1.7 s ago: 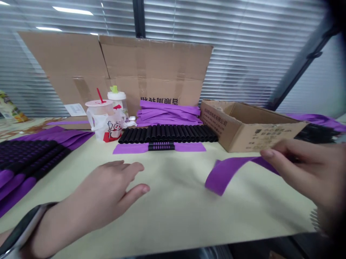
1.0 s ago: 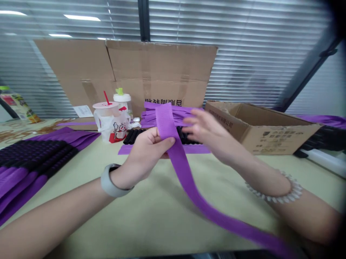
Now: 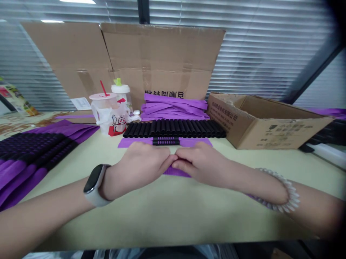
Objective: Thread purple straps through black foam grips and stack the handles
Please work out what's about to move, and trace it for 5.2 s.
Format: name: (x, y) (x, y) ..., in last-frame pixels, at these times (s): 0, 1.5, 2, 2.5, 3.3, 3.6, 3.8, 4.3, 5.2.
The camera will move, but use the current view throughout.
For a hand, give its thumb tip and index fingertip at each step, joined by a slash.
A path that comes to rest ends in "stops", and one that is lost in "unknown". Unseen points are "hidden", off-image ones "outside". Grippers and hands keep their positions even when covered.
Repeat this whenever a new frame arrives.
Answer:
purple webbing strap: (177, 170) (205, 199) (201, 180) (207, 180) (219, 173) (214, 174) (214, 174) (218, 179) (226, 185)
left hand: (172, 156)/(159, 165) (125, 176)/(108, 196) (152, 169)/(158, 163) (172, 216)/(180, 181) (158, 182)/(162, 180) (161, 184)/(164, 183) (162, 184)/(164, 182) (164, 186)/(164, 186) (165, 187)/(163, 194)

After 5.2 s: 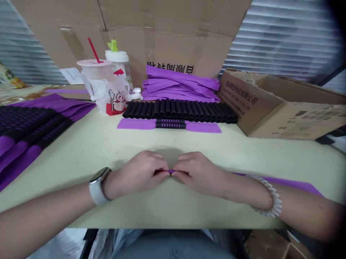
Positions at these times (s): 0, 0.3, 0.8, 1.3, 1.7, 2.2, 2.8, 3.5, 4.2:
purple webbing strap: (238, 174) (180, 158) (249, 168) (233, 165) (230, 164) (230, 164) (231, 167) (231, 188) (234, 189)
left hand: (169, 171)/(167, 178) (163, 158)/(167, 152) (166, 166)/(168, 165) (165, 167)/(166, 165) (166, 168)/(165, 167) (166, 168)/(162, 168) (168, 170)/(164, 174) (173, 166)/(163, 177) (176, 167)/(170, 172)
right hand: (174, 171)/(180, 179) (184, 158)/(184, 163) (179, 172)/(178, 170) (175, 168)/(172, 167) (174, 169)/(175, 167) (174, 171)/(175, 165) (175, 171)/(177, 172) (181, 174)/(186, 178) (178, 171)/(186, 174)

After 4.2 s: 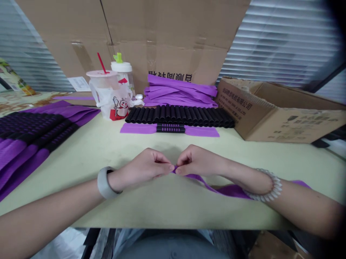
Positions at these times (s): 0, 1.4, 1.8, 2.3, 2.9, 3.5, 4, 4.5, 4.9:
purple webbing strap: (230, 190) (253, 190) (245, 195) (269, 189) (262, 188) (254, 183) (266, 184) (255, 183) (265, 188)
black slotted foam grip: hidden (150, 103) (168, 163) (164, 173) (168, 179) (170, 178) (165, 178) (168, 178) (164, 177)
left hand: (175, 169)/(170, 175) (150, 109)/(153, 104) (171, 167)/(172, 164) (174, 180)/(178, 175) (176, 184)/(176, 181) (173, 181)/(172, 178) (169, 181)/(172, 175) (170, 181)/(173, 177) (167, 182)/(172, 175)
right hand: (177, 173)/(185, 176) (196, 154)/(202, 161) (193, 167)/(198, 170) (188, 173)/(192, 184) (186, 179)/(190, 189) (181, 178)/(178, 175) (194, 184)/(192, 183) (192, 181)/(191, 183) (189, 181)/(187, 182)

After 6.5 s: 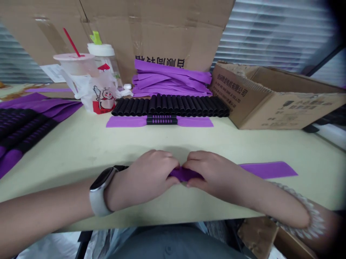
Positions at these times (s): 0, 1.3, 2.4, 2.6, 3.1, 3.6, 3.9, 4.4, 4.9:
purple webbing strap: (246, 167) (259, 176) (258, 174) (263, 174) (264, 174) (248, 169) (198, 165) (190, 168) (189, 168)
black slotted foam grip: (123, 168) (155, 172) (157, 170) (160, 170) stops
left hand: (179, 177)/(176, 176) (161, 176)/(165, 170) (156, 174)/(162, 166) (156, 174)/(161, 166) (157, 175)/(161, 171) (158, 173)/(162, 170) (154, 176)/(158, 168) (154, 173)/(155, 170) (154, 172)/(155, 172)
right hand: (189, 179)/(188, 177) (182, 171)/(180, 175) (183, 168)/(181, 173) (186, 167)/(184, 172) (186, 169)/(188, 178) (184, 166)/(187, 176) (189, 167)/(187, 173) (191, 167)/(192, 175) (193, 167)/(198, 177)

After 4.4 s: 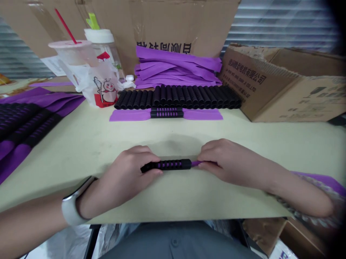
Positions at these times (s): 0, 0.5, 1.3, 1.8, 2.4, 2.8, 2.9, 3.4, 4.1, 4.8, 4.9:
purple webbing strap: (197, 163) (197, 164) (195, 161) (199, 158) (197, 161) (197, 162) (205, 160) (199, 162) (207, 159) stops
right hand: (199, 163)/(200, 171) (200, 163)/(206, 174) (193, 160)/(198, 170) (198, 159)/(198, 166) (196, 160)/(202, 169) (196, 161)/(201, 171) (198, 161)/(201, 170) (198, 162)/(204, 172) (199, 161)/(203, 170) (198, 160)/(205, 169) (200, 159)/(206, 169)

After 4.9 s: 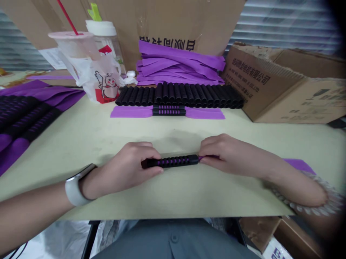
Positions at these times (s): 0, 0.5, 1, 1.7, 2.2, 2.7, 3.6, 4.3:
purple webbing strap: (205, 157) (210, 154) (203, 153) (212, 149) (197, 129) (178, 103) (169, 135) (169, 134)
black slotted foam grip: (171, 161) (175, 158) (170, 147) (174, 141) (185, 127) (206, 109) (181, 135) (177, 134)
left hand: (161, 167)/(160, 166) (160, 173)/(162, 154) (149, 149)/(151, 140) (140, 139)/(143, 140) (119, 114)/(123, 116) (85, 89)/(88, 90) (148, 140)/(149, 136) (153, 143)/(150, 125)
right hand: (201, 158)/(207, 167) (203, 157)/(202, 161) (189, 153)/(187, 149) (197, 147)/(195, 140) (214, 133)/(210, 130) (230, 117)/(229, 111) (204, 136)/(201, 132) (199, 137)/(200, 132)

